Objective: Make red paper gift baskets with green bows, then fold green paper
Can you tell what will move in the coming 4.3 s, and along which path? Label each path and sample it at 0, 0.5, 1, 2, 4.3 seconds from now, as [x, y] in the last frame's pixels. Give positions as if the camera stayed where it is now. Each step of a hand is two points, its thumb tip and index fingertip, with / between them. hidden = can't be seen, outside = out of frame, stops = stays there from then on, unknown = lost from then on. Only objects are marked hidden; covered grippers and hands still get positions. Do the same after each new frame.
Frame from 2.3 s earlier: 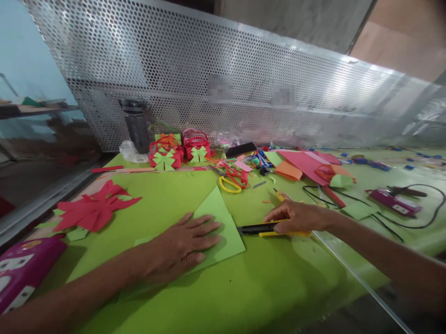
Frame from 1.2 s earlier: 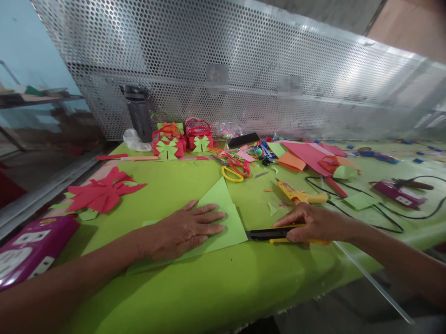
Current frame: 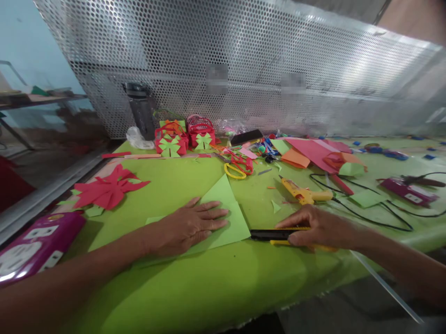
green paper sheet: [222, 220] [222, 220] [222, 220] [221, 221] [213, 221]
yellow and black utility knife: [290, 238] [290, 240] [288, 238] [278, 241] [258, 240]
right hand: [288, 243]/[274, 236] [285, 244]/[272, 237] [285, 244]/[271, 234] [274, 247]/[261, 237] [255, 244]/[245, 240]

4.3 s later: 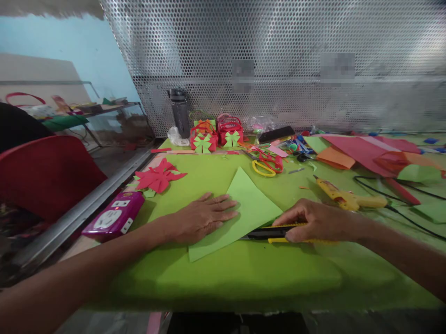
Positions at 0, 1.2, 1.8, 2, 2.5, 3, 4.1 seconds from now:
yellow and black utility knife: [288, 235] [253, 242] [229, 250] [228, 250] [235, 256] [301, 186] hidden
left hand: [223, 225]/[239, 214] [223, 227]/[240, 216] [224, 227]/[241, 216] [224, 227]/[241, 216] [222, 224]/[239, 211] [228, 228]/[224, 196] [187, 165]/[187, 170]
right hand: [286, 238]/[274, 234] [267, 251]/[259, 254] [252, 262]/[245, 266] [252, 262]/[244, 266] [258, 261]/[244, 250] [291, 188]/[285, 178] [240, 183]/[238, 169]

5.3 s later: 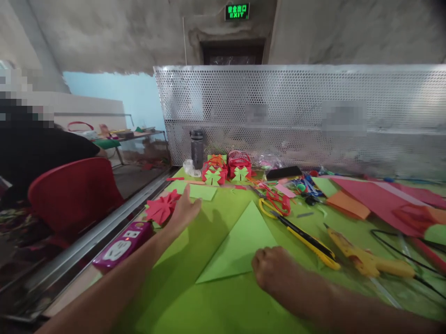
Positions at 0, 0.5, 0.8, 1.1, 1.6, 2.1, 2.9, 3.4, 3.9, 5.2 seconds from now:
green paper sheet: [240, 246] [247, 230] [249, 232] [252, 233] [253, 232] [254, 233] [234, 245] [228, 228] [229, 240] [241, 251]
left hand: [204, 197]/[202, 190] [243, 249]/[241, 233] [236, 260]/[238, 241] [237, 258]/[238, 239] [237, 259]/[237, 240] [236, 257]/[239, 241] [221, 220]/[207, 234] [209, 209]/[204, 223] [211, 224]/[225, 200] [204, 256]/[185, 268]
right hand: [271, 273]/[270, 286] [262, 242]/[259, 248] [269, 249]/[270, 249] [293, 251]/[288, 256] [287, 241]/[289, 247] [292, 242]/[288, 247] [242, 196]/[241, 200] [257, 269]/[254, 229] [266, 260]/[259, 259] [294, 265]/[266, 227]

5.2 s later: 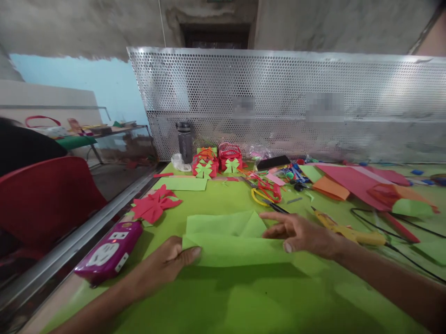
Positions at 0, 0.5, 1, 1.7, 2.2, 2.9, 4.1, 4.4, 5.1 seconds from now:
green paper sheet: [237, 241] [230, 244] [232, 238] [225, 242] [229, 246] [231, 250] [234, 249] [232, 249] [228, 241]
left hand: [200, 250]/[180, 265] [188, 252]/[190, 251] [203, 240]/[195, 252] [205, 245]/[213, 225] [261, 278]/[251, 238] [248, 265]/[243, 234] [250, 263]/[244, 232] [251, 262]/[244, 231] unknown
right hand: [288, 248]/[259, 216] [270, 267]/[248, 245] [262, 248]/[262, 249] [263, 246]/[263, 253] [262, 244]/[263, 255] [262, 242]/[263, 249] [267, 243]/[261, 244] [265, 242]/[261, 243] [270, 243]/[270, 249]

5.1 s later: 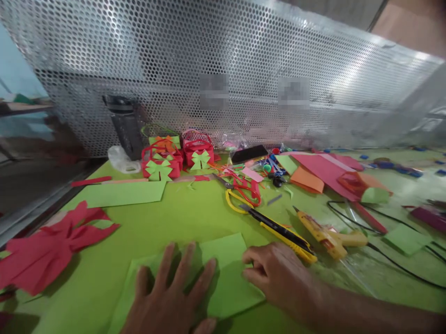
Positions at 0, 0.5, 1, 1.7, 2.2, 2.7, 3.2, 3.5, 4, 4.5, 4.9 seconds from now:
green paper sheet: [194, 280] [193, 281] [193, 282] [195, 286] [200, 289] [196, 295] [204, 285] [194, 287] [193, 294] [193, 279] [195, 273]
right hand: [251, 270]/[251, 278] [253, 272]/[248, 277] [255, 272]/[252, 282] [256, 265]/[253, 276] [224, 317]/[210, 266] [240, 328]/[225, 271] outside/[221, 263] [235, 333]/[228, 259] [255, 230]/[249, 229] [237, 226]/[243, 232] [238, 231]/[244, 236]

